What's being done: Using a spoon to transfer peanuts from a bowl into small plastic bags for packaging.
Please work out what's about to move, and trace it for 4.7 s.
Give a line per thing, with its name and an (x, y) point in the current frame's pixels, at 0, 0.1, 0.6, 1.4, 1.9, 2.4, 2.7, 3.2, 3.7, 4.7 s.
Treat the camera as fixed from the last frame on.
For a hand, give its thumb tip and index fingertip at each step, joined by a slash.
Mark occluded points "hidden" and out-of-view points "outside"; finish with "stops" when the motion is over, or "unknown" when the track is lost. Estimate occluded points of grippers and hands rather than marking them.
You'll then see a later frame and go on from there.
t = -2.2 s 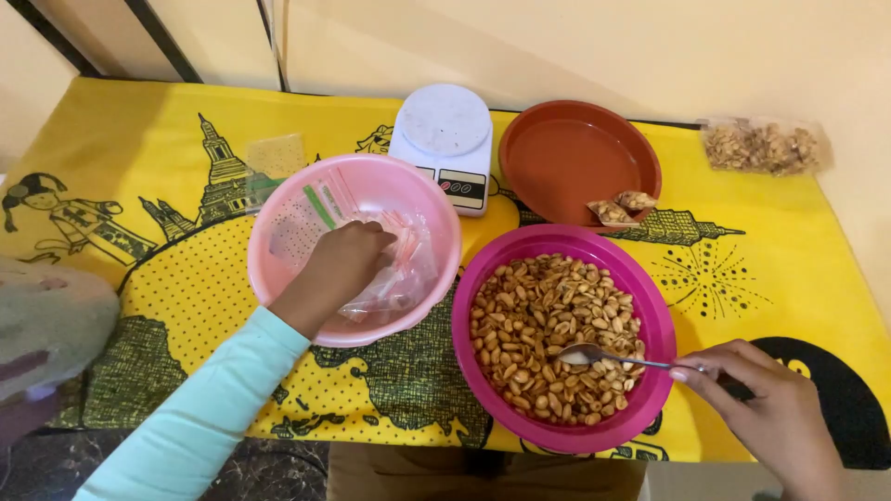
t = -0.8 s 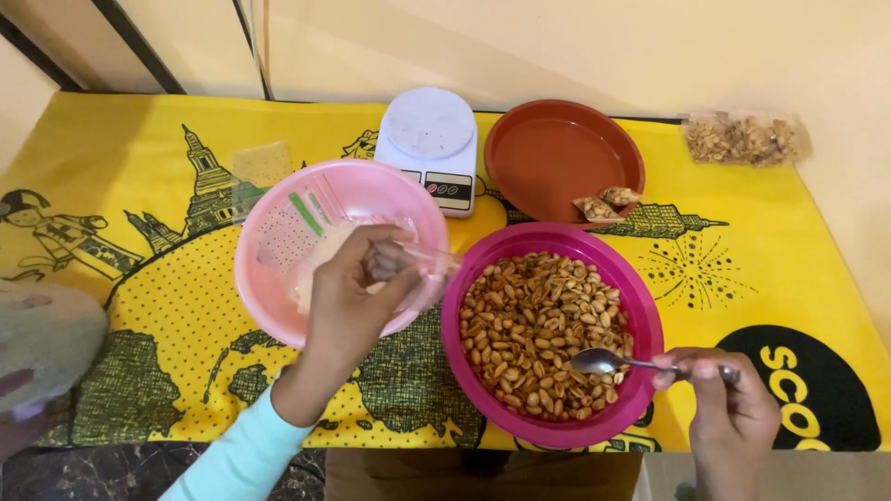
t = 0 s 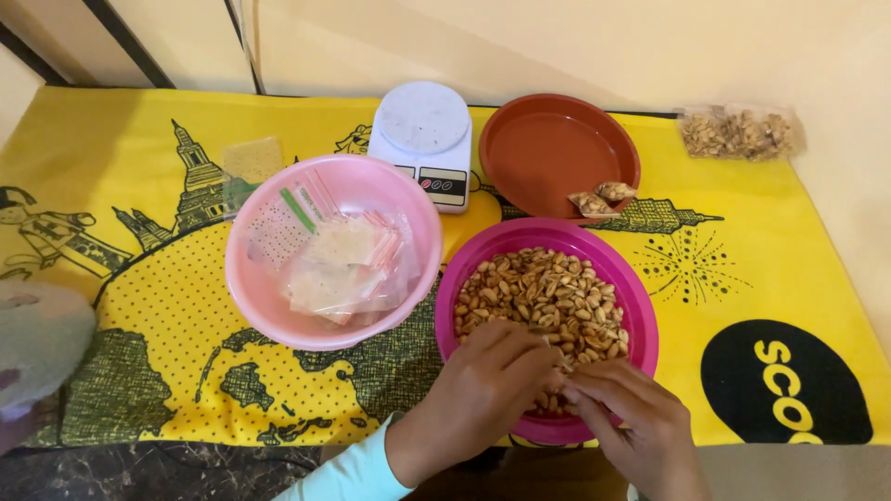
metal spoon: (571, 359) (563, 359) (554, 353) (539, 345) (543, 347) (557, 343) (565, 341) (578, 336) (592, 350) (623, 380)
small clear zip bag: (539, 344) (555, 353) (550, 334) (560, 339) (562, 339) (548, 336) (535, 337) (549, 349) hidden hidden
left hand: (559, 367)/(556, 361) (571, 373)/(547, 354) (565, 377)/(556, 361) (569, 384)/(565, 363) (560, 382)/(566, 363) (547, 372)/(552, 363) (554, 370)/(557, 358) (543, 369)/(547, 359) (566, 376)/(590, 344) (576, 368)/(557, 329)
right hand: (569, 399)/(563, 384) (573, 396)/(572, 379) (568, 384)/(575, 375) (563, 387)/(567, 383) (562, 388)/(569, 391) (560, 385)/(562, 379) (561, 383)/(566, 368) (583, 365)/(588, 359) (580, 376)/(596, 367) (672, 403)/(684, 383)

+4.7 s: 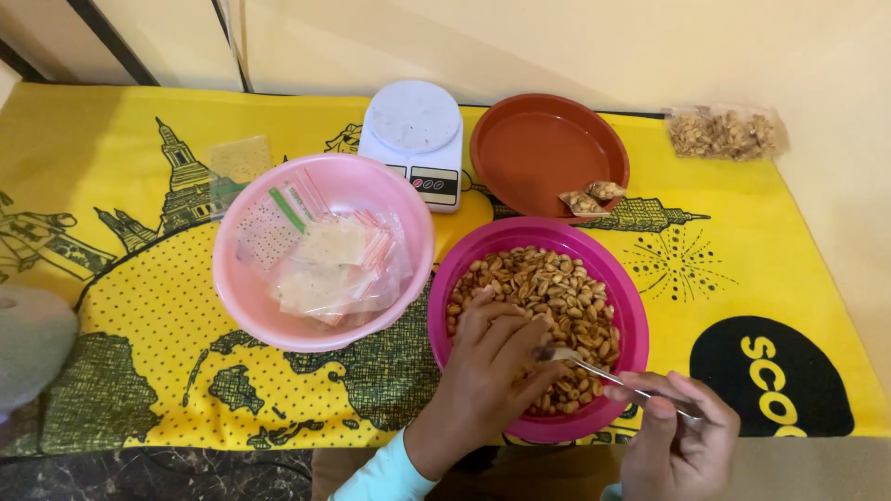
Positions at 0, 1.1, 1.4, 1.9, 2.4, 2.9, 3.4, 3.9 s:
metal spoon: (613, 377) (594, 379) (615, 371) (607, 318) (620, 338) (618, 335) (609, 346) (606, 372)
small clear zip bag: hidden hidden hidden (493, 332) (484, 328) (486, 336) (481, 351) (468, 372)
magenta bowl of peanuts: (537, 328) (537, 328) (537, 328) (537, 328) (537, 328) (537, 328) (535, 330) (531, 350)
left hand: (567, 366)/(548, 327) (571, 380)/(572, 346) (566, 373)/(553, 342) (518, 337)/(501, 303) (512, 327)/(491, 294) (517, 340)/(494, 310) (512, 353)/(485, 317) (499, 372)/(472, 334)
right hand: (661, 399)/(672, 379) (623, 380)/(611, 368) (675, 380)/(662, 369) (646, 340)/(630, 330) (665, 338)/(640, 341) (666, 335)/(640, 337) (662, 345)/(633, 351) (658, 371)/(628, 378)

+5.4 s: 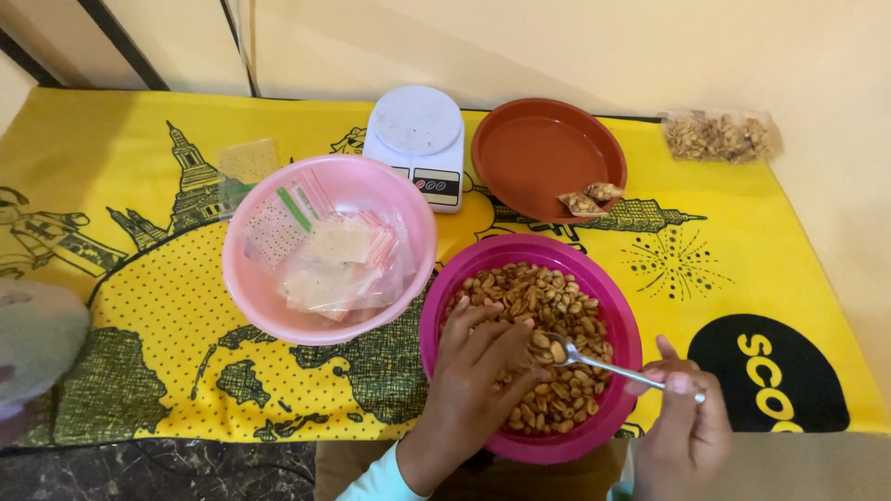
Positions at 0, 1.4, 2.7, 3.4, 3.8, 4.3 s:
metal spoon: (613, 369) (589, 357) (544, 378) (570, 368) (589, 342) (558, 360)
left hand: (543, 371)/(529, 324) (527, 358)/(500, 303) (532, 371)/(512, 321) (529, 370)/(507, 320) (521, 357)/(488, 305) (523, 357)/(489, 303)
right hand: (682, 375)/(647, 379) (639, 345)/(614, 349) (569, 410)/(557, 384) (625, 397)/(610, 384) (628, 348)/(611, 342) (584, 359)/(569, 355)

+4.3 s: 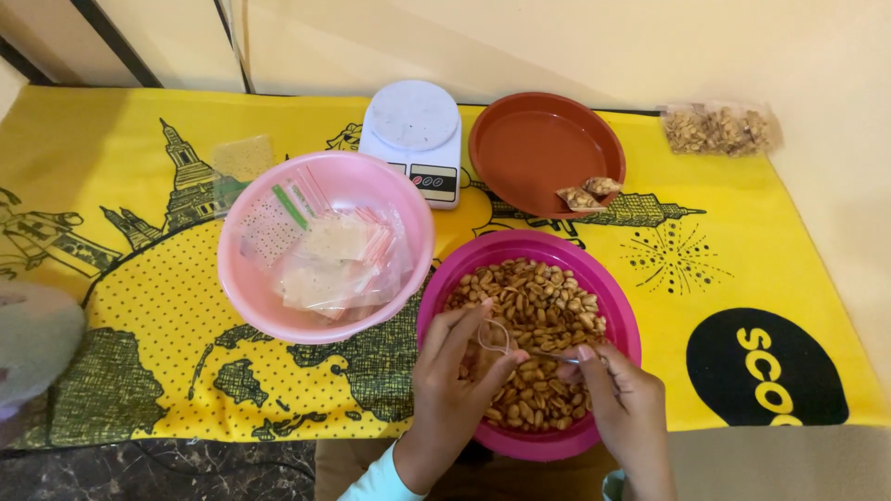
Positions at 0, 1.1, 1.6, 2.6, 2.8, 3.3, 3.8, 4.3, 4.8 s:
metal spoon: (557, 356) (561, 365) (539, 376) (572, 347) (573, 350) (562, 353) (596, 344) (551, 365) (599, 376)
small clear zip bag: (489, 344) (503, 352) (504, 355) (483, 344) (484, 345) (484, 344) (492, 345) (501, 357) (529, 368)
left hand: (521, 354)/(486, 301) (531, 364)/(504, 308) (528, 365)/(505, 311) (515, 352)/(481, 297) (517, 352)/(482, 300) (517, 352)/(482, 300) (523, 357)/(491, 300) (533, 365)/(505, 306) (532, 401)/(530, 323)
right hand: (584, 356)/(568, 352) (606, 389)/(583, 380) (564, 411)/(553, 384) (618, 346)/(597, 345) (617, 353)/(598, 353) (596, 344)/(574, 350) (657, 341)/(627, 341) (586, 385)/(570, 370) (653, 397)/(623, 382)

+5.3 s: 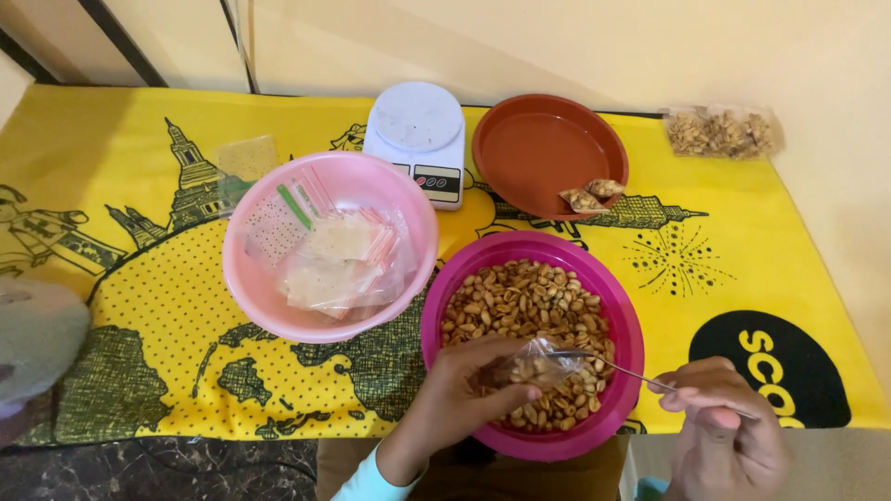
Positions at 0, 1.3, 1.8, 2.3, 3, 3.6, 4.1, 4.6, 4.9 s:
metal spoon: (633, 374) (559, 375) (555, 380) (584, 367) (603, 359) (597, 356) (612, 359) (562, 366) (571, 364)
small clear zip bag: (536, 367) (487, 336) (474, 323) (469, 321) (471, 321) (467, 320) (471, 322) (484, 331) (480, 332)
left hand: (537, 394)/(539, 346) (460, 317)/(508, 303) (450, 311)/(486, 287) (439, 306)/(483, 286) (504, 356)/(480, 282) (494, 342)/(474, 279) (494, 343)/(485, 289) (461, 322)/(494, 287) (464, 324)/(492, 290)
right hand: (715, 406)/(683, 390) (593, 377)/(575, 377) (574, 381)/(556, 376) (605, 384)/(594, 371) (633, 379)/(631, 369) (623, 378)/(623, 368) (648, 372)/(640, 363) (584, 381)/(574, 373) (611, 369)/(590, 365)

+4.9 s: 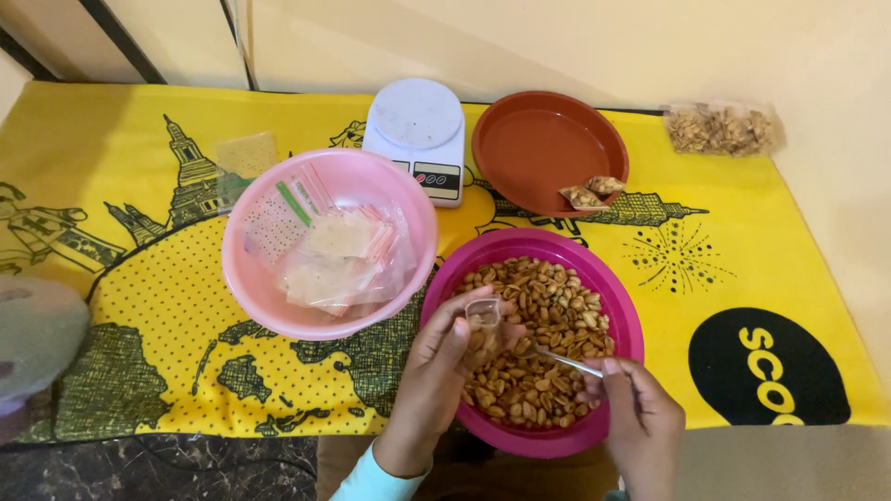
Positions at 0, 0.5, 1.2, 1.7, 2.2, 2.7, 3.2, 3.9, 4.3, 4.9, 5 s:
metal spoon: (571, 362) (644, 359) (599, 367) (610, 367) (609, 373) (614, 371) (609, 372) (625, 361) (628, 353) (611, 346) (609, 345)
small clear zip bag: (480, 330) (498, 349) (518, 376) (518, 376) (519, 374) (518, 373) (521, 373) (525, 379) (519, 376) (515, 367) (516, 368)
left hand: (464, 322)/(491, 288) (488, 322)/(520, 313) (516, 337)/(550, 363) (509, 337)/(547, 362) (507, 336)/(539, 360) (506, 334)/(551, 354) (533, 367)/(552, 360) (534, 374)/(557, 369) (531, 365)/(552, 367) (526, 362)/(540, 349) (532, 364)/(544, 352)
right hand: (611, 367)/(590, 362) (726, 372)/(689, 368) (665, 377)/(633, 368) (701, 401)/(666, 379) (698, 425)/(664, 394) (712, 439)/(669, 407) (691, 451)/(656, 410) (727, 372)/(684, 370) (702, 358)/(667, 361) (653, 356)/(654, 358) (651, 358)/(657, 358)

